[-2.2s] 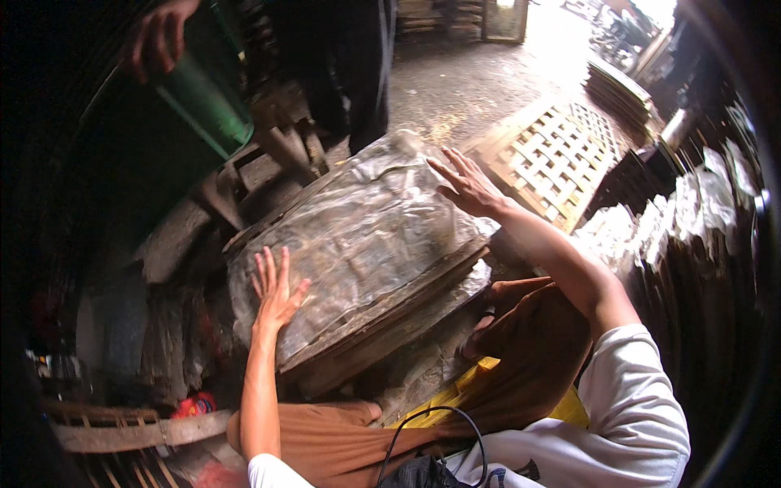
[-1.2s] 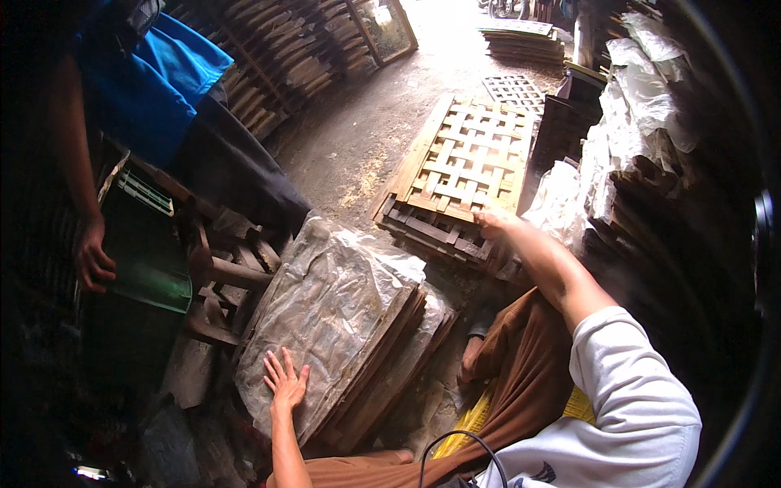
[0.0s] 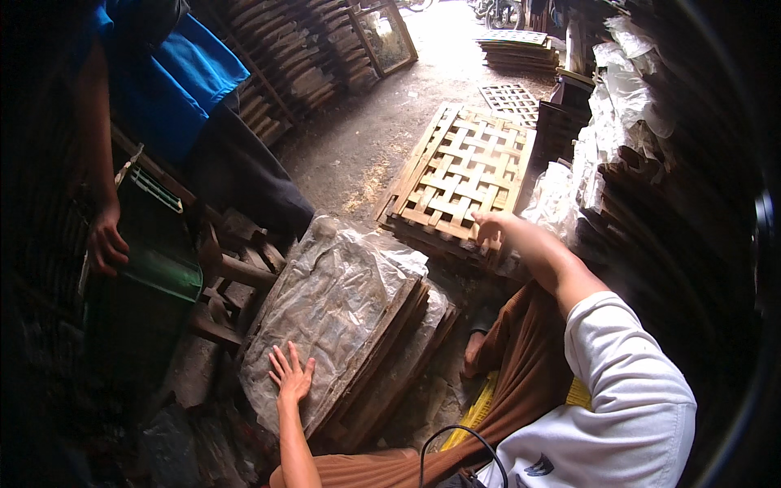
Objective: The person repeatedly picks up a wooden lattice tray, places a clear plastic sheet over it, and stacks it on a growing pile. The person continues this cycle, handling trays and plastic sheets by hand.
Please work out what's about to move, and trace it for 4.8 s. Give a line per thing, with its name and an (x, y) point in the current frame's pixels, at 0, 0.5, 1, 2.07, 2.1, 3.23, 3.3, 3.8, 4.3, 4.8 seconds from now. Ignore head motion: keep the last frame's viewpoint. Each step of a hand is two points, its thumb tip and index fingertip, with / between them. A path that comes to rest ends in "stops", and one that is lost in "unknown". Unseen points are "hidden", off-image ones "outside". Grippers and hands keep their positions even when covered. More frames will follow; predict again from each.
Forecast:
light wooden lattice tray: (470, 174) (465, 185) (469, 182) (452, 95) (447, 95) (355, 155) (359, 209) (379, 259) (362, 260) (319, 300)
left hand: (313, 361)/(288, 343) (316, 364)/(289, 345) (319, 362)/(291, 342) (316, 360)/(291, 342) (312, 358)/(287, 339) (316, 321)/(331, 295) (313, 319)/(344, 291) (345, 321)/(342, 300) (318, 346)/(311, 316) (275, 417)/(263, 384)
right hand: (480, 250)/(477, 220) (468, 253)/(464, 232) (463, 256)/(444, 239) (455, 135)/(469, 105) (457, 135)/(470, 105) (379, 245)/(367, 211) (362, 290)/(343, 251) (361, 318)/(354, 308) (457, 189)/(464, 180) (444, 194)/(441, 195)

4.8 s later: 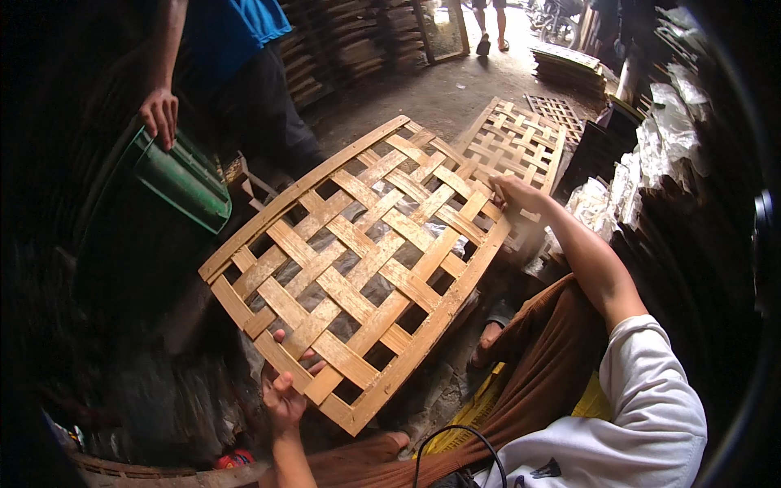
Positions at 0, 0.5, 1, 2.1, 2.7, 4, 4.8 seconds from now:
light wooden lattice tray: (365, 254) (331, 231) (400, 281) (363, 276) (339, 285) (354, 280) (342, 284)
left hand: (290, 375)/(281, 336) (264, 369)/(255, 351) (263, 359)/(256, 345) (277, 364)/(269, 369) (255, 366)/(255, 374) (282, 367)/(278, 368) (263, 390)/(245, 383)
right hand: (496, 181)/(490, 181) (472, 160)/(466, 162) (493, 158)/(480, 136) (469, 177)/(476, 185) (428, 194)/(438, 198) (430, 213)/(433, 208) (410, 212)/(409, 182)

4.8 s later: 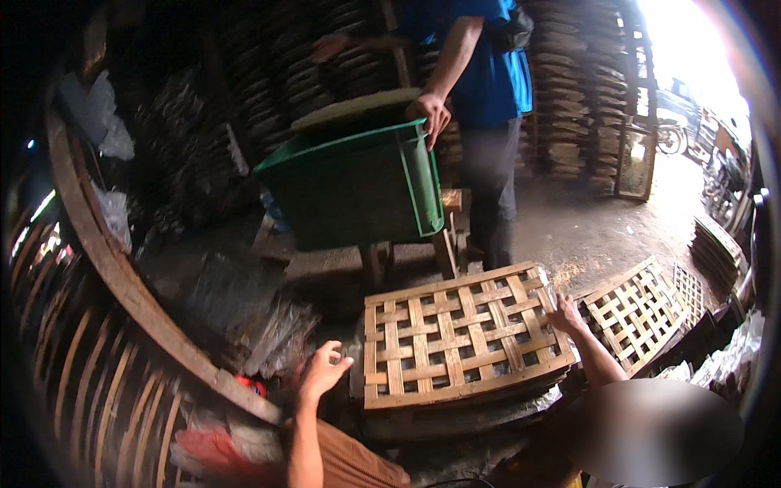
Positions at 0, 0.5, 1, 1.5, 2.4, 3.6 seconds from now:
clear plastic sheet: hidden hidden hidden outside (256, 426) (429, 372)
left hand: (354, 361)/(342, 345) (307, 446)/(300, 427) outside outside (273, 361)/(267, 347) (518, 390)/(523, 380)
right hand: (549, 316)/(561, 292) (508, 290)/(506, 285) (517, 295)/(515, 284) (558, 281)/(551, 274) (547, 283)/(543, 275) (485, 340)/(480, 331)

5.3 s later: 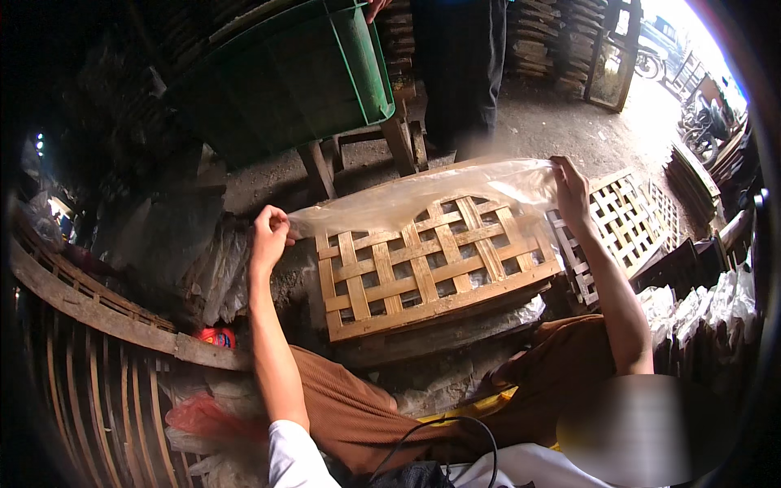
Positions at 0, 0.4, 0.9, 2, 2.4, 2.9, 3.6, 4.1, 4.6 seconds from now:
clear plastic sheet: (421, 195) (407, 168) (418, 210) (432, 240) (434, 280) (436, 275) (428, 225) (429, 237) (430, 236)
left hand: (284, 216)/(284, 214) (248, 208)/(245, 207) (292, 259)/(292, 246) (371, 290)/(379, 280) (359, 285)/(350, 277) (314, 280)/(307, 265) (287, 211)/(285, 207) (296, 214)/(281, 204) (310, 233)/(294, 222)
right hand: (556, 168)/(552, 162) (553, 162)/(549, 137) (517, 224)/(506, 192) (526, 239)/(520, 236) (530, 258)/(532, 245) (532, 226)/(539, 195) (537, 174)/(536, 171) (536, 190)/(544, 158) (526, 210)/(536, 186)

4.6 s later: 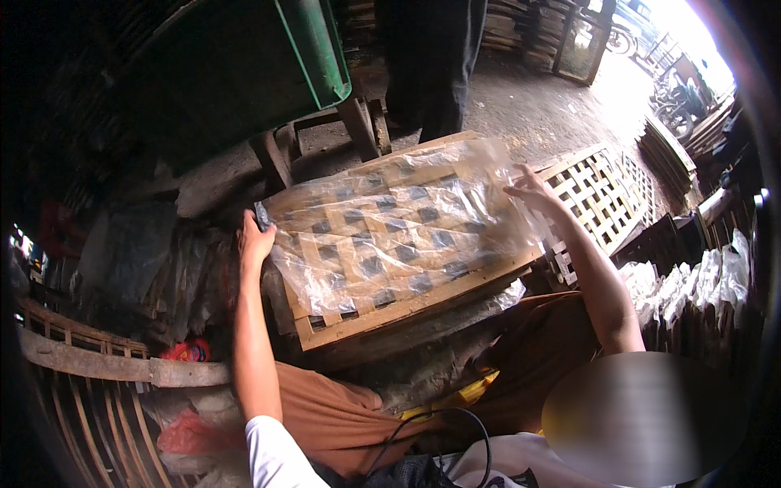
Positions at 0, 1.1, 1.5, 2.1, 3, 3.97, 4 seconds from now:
light wooden lattice tray: (594, 198) (594, 198) (594, 198) (598, 203) (606, 185) (610, 150) (609, 150)
left hand: (268, 233)/(249, 223) (283, 288)/(265, 266) (274, 263)/(271, 262) (273, 282)/(250, 264) (346, 256)/(327, 229) (354, 260)/(353, 226) (360, 263)/(360, 229)
right hand: (500, 191)/(509, 164) (517, 227)/(519, 201) (560, 243)/(563, 227) (571, 256)/(575, 233) (602, 228)/(601, 213) (593, 207)/(601, 182) (593, 208)/(601, 183)

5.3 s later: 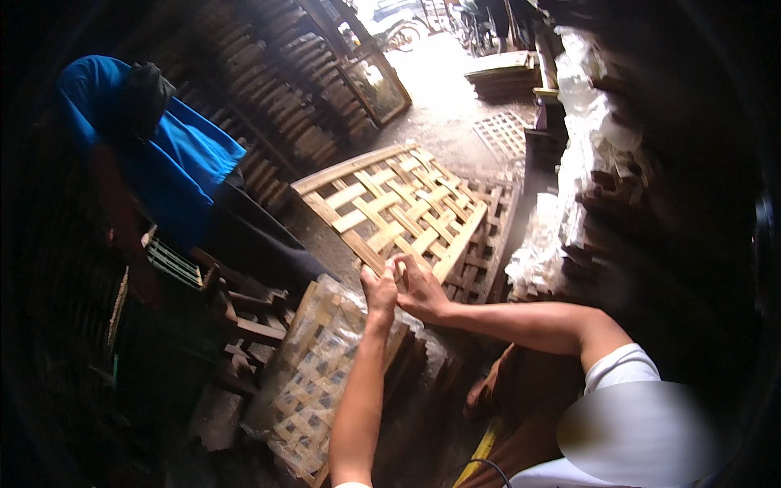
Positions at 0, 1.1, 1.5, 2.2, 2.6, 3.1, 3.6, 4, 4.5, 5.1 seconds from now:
light wooden lattice tray: (400, 210) (353, 319) (334, 360) (340, 364) (327, 378) (340, 380) (343, 378) (340, 372) (345, 345) (349, 342)
left hand: (388, 264)/(381, 263) (295, 397)/(302, 383) (290, 442)/(294, 425) (292, 448)/(296, 435) (284, 463)/(285, 460) (308, 460)/(298, 461) (299, 457)/(295, 461) (299, 452)/(292, 455) (295, 427)/(264, 430) outside
right hand: (388, 291)/(394, 263) (438, 219)/(442, 209) (404, 243)/(414, 263) (387, 234)/(400, 231) (353, 265)/(370, 269) (371, 298)/(378, 287) (373, 304)/(380, 293) (368, 287)/(380, 279) (374, 275)/(356, 260) (356, 281)/(348, 265)

